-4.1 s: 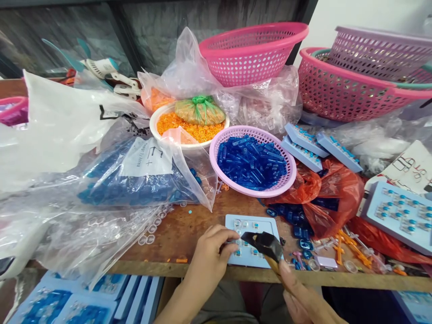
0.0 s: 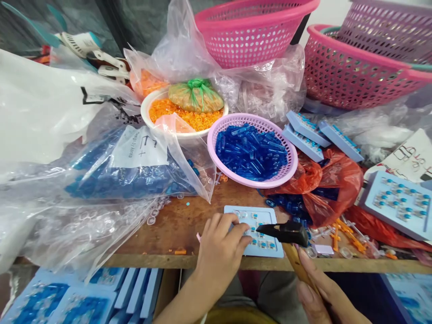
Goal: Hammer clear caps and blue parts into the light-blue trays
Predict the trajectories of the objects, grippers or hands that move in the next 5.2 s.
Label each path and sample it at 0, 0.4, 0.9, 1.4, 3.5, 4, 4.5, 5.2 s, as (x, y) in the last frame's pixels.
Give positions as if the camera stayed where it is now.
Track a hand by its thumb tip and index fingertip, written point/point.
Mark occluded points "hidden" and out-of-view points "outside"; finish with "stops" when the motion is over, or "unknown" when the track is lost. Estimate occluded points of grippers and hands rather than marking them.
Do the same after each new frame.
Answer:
left hand: (248, 231)/(248, 231) (241, 234)/(247, 230) (243, 233)/(250, 226) (247, 232)/(253, 224) (241, 232)/(250, 225) (168, 225)/(175, 222) (185, 227)/(186, 222) (254, 238)/(257, 237)

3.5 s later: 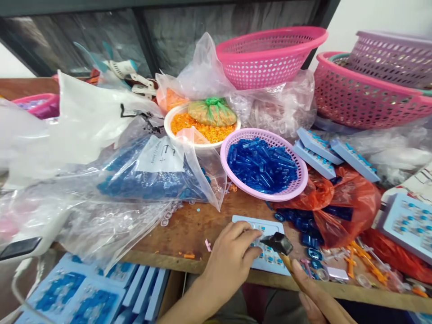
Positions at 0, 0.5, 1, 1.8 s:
left hand: (249, 243)/(258, 236) (180, 228)/(186, 226) (196, 231)/(197, 227) (261, 250)/(265, 249)

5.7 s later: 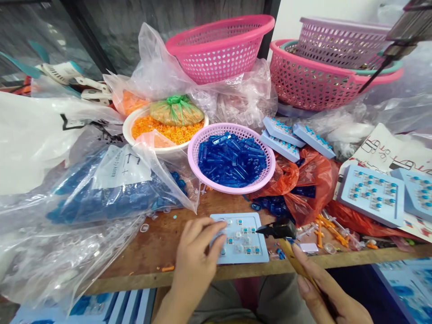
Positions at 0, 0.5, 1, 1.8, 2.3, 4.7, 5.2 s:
hammer with black head and wooden handle: hidden (270, 235) (281, 236) (276, 235) (273, 235) hidden hidden
left hand: (218, 232)/(222, 225) (237, 232)/(248, 225) (240, 230)/(250, 227) (159, 231)/(165, 222) (172, 228)/(178, 221) (215, 245)/(220, 241) (166, 234)/(174, 229)

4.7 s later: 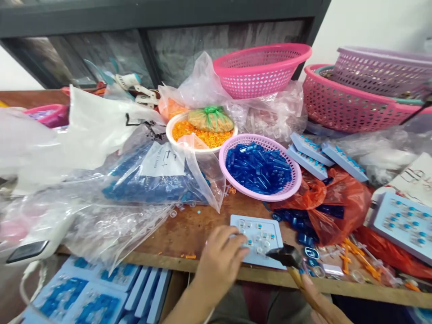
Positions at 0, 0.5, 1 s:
left hand: (238, 241)/(242, 238) (192, 223)/(198, 220) (230, 223)/(231, 220)

